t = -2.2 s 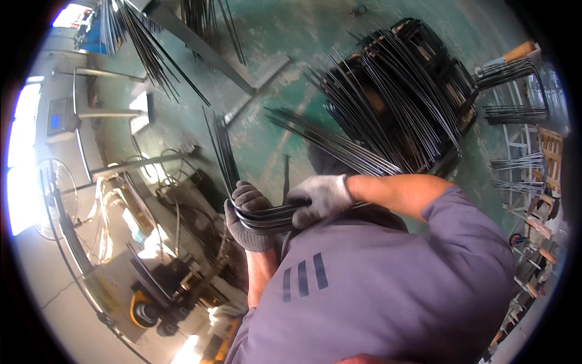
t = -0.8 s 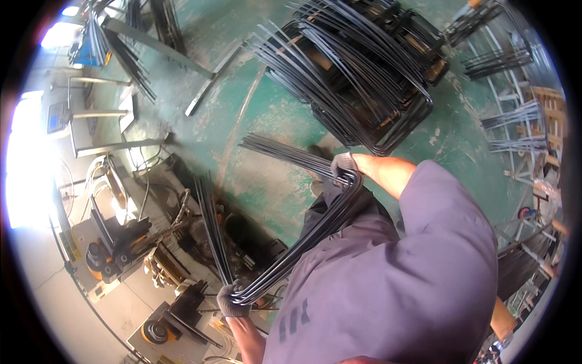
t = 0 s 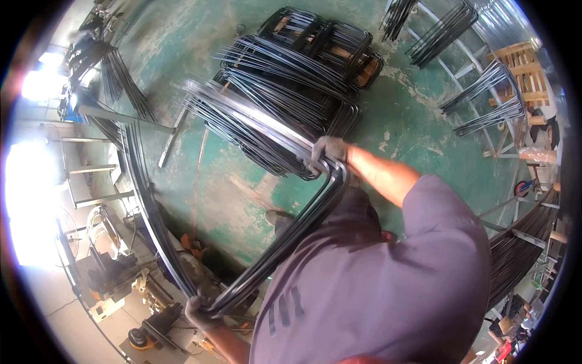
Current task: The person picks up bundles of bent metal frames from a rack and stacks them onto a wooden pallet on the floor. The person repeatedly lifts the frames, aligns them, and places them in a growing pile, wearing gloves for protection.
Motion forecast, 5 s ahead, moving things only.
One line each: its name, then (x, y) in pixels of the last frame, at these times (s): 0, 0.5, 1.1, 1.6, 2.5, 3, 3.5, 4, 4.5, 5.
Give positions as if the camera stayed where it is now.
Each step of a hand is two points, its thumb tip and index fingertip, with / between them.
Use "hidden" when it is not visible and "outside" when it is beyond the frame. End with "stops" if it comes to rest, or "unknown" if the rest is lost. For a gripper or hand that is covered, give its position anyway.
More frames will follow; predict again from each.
bundle of U-shaped metal frames: (286, 244) (379, 151) (414, 63) (392, 60) (383, 82) (380, 78) (380, 78) (380, 78) (380, 78) hidden
left hand: (195, 298)/(196, 295) (278, 190)/(272, 169) (357, 90)/(343, 82) (360, 93)/(354, 93) (372, 115)/(369, 118) (405, 132)/(396, 134) (350, 205)/(342, 206) (288, 238)/(284, 236) (205, 226)/(206, 224) (133, 158)/(135, 155)
right hand: (313, 158)/(307, 161) (411, 82)/(396, 82) (418, 23)/(408, 24) (391, 34)/(384, 35) (383, 54)/(385, 53) (422, 86)/(422, 81) (401, 115)/(400, 111) (329, 147)/(330, 142) (248, 139)/(253, 133) (219, 123)/(227, 120)

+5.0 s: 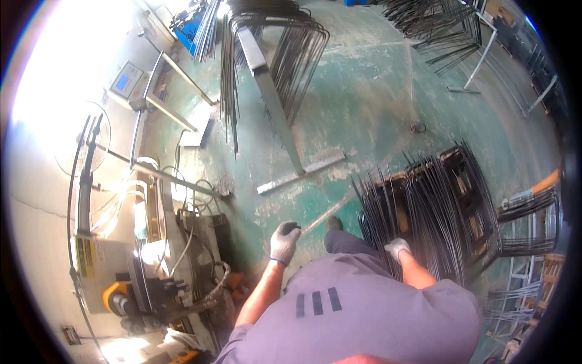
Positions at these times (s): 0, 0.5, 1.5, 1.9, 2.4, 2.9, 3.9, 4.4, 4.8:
bundle of U-shaped metal frames: (280, 23) (280, 23) (265, 24) (282, 30) (298, 34) (341, 49) (368, 49) (401, 30) (437, 27)
left hand: (297, 232)/(296, 225) (280, 172)/(280, 172) (293, 71)/(291, 77) (263, 35)/(259, 38) (263, 41)/(247, 47) (331, 59)/(320, 66) (345, 20)/(338, 24) outside/(390, 1) (448, 14)/(452, 20)
right hand: (385, 246)/(390, 245) (298, 67)/(299, 45) (270, 35)/(264, 31) (294, 47)/(280, 48) (314, 42)/(308, 54) (351, 44)/(350, 52) (349, 73)/(358, 73) (361, 71)/(362, 72) (389, 70)/(387, 75)

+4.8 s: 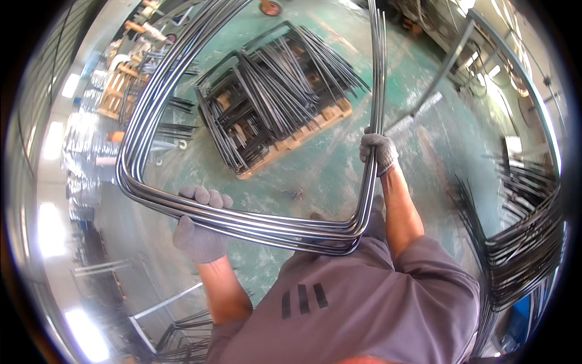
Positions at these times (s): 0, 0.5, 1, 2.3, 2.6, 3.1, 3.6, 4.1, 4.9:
bundle of U-shaped metal frames: (241, 226) (234, 192) (248, 155) (271, 149) (271, 149) hidden hidden hidden hidden
bundle of U-shaped metal frames: hidden hidden hidden hidden hidden (529, 226) (534, 210) (534, 215) (537, 175)
left hand: (188, 216)/(191, 192) (208, 192)/(206, 189) (227, 168)/(226, 167) (280, 163)/(282, 159) (297, 160)/(298, 155) (381, 168)/(382, 167) (549, 185)/(540, 197) (544, 200)/(542, 209) (544, 160)/(542, 168)
right hand: (365, 137)/(366, 133) (287, 92)/(292, 87) (268, 89)/(274, 85) (351, 140)/(358, 133) (424, 173)/(438, 167) (538, 230)/(544, 251) (535, 219)/(540, 220) (535, 227)/(535, 230) (538, 212)/(547, 210)

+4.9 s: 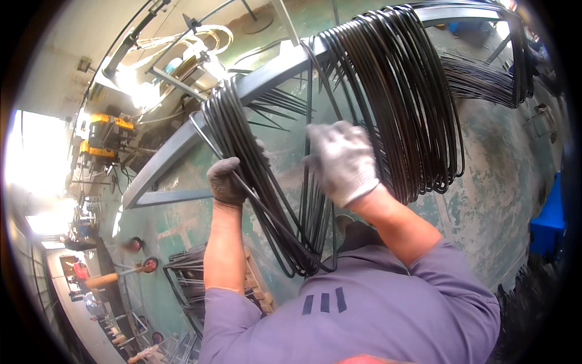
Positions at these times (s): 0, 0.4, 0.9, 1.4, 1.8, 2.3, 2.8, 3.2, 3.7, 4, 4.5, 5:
bundle of U-shaped metal frames: (255, 177) (250, 198) (249, 183) (260, 173) (289, 168) (261, 195) (188, 232) (160, 225) (184, 252) (206, 266) (238, 280) (245, 300)
left hand: (232, 161)/(254, 133) (218, 172)/(243, 145) (231, 167)/(247, 145) (237, 161)/(258, 137) (259, 149)/(292, 116) (235, 149)/(253, 120) (147, 185)/(154, 159) (127, 202)/(127, 181) (159, 262)/(152, 243) (172, 273)/(166, 252) (200, 277)/(194, 252) (221, 304)/(214, 275)
right hand: (311, 160)/(310, 130) (268, 217)/(277, 196) (273, 129)/(274, 118) (259, 176)/(272, 133) (314, 205)/(291, 198) (271, 221)/(254, 228) (187, 238)/(186, 250) (154, 238)/(161, 237) (208, 263)/(207, 253) (236, 246)/(243, 228) (300, 236)/(299, 248) (309, 257)/(302, 272)

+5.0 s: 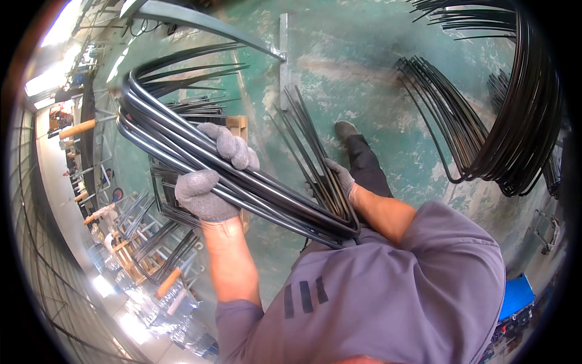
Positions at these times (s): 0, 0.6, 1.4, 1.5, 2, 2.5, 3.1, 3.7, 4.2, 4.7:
bundle of U-shaped metal frames: (232, 182) (211, 224) (203, 276) (200, 271) (176, 229) (183, 173) (240, 147) (237, 144) (242, 139) (240, 138)
left hand: (204, 185)/(213, 127) (192, 268)/(174, 218) (152, 304)/(151, 295) (152, 298)/(150, 291) (139, 253)/(140, 251) (163, 192)/(164, 195) (237, 150)/(239, 150) (228, 161)/(230, 161) (235, 151)/(236, 150) (237, 156)/(235, 157)
right hand: (327, 159)/(311, 172) (301, 158)/(287, 168) (202, 131)/(195, 132) (189, 134)/(182, 136) (152, 132)/(154, 134) (157, 118)/(161, 118) (206, 103)/(208, 98) (205, 100)/(203, 94) (210, 98)/(207, 92) (207, 101)/(206, 94)

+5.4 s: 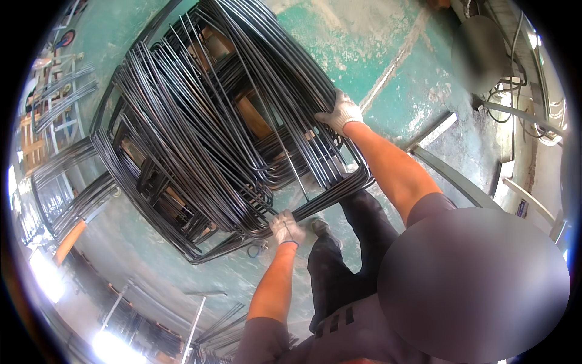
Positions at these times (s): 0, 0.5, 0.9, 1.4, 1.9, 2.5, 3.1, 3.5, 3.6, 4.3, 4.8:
bundle of U-shaped metal frames: (316, 206) (313, 184) stops
bundle of U-shaped metal frames: hidden hidden outside (466, 351) (468, 349) (468, 356) (463, 337) (473, 359) outside outside outside
left hand: (302, 225)/(289, 215) (312, 246)/(302, 232) (383, 288)/(384, 276) (471, 348)/(471, 336) (479, 339)/(477, 337) (479, 353)/(479, 343) (469, 357)/(472, 347) outside outside outside outside
right hand: (318, 116)/(340, 89) (398, 250)/(415, 235) (450, 352)/(455, 356) (470, 345)/(469, 348) (466, 344)/(470, 343) (460, 348)/(464, 341) (425, 311)/(421, 304) (435, 299)/(432, 305) (441, 296)/(438, 302) (395, 341)/(394, 344) (292, 330)/(297, 333)

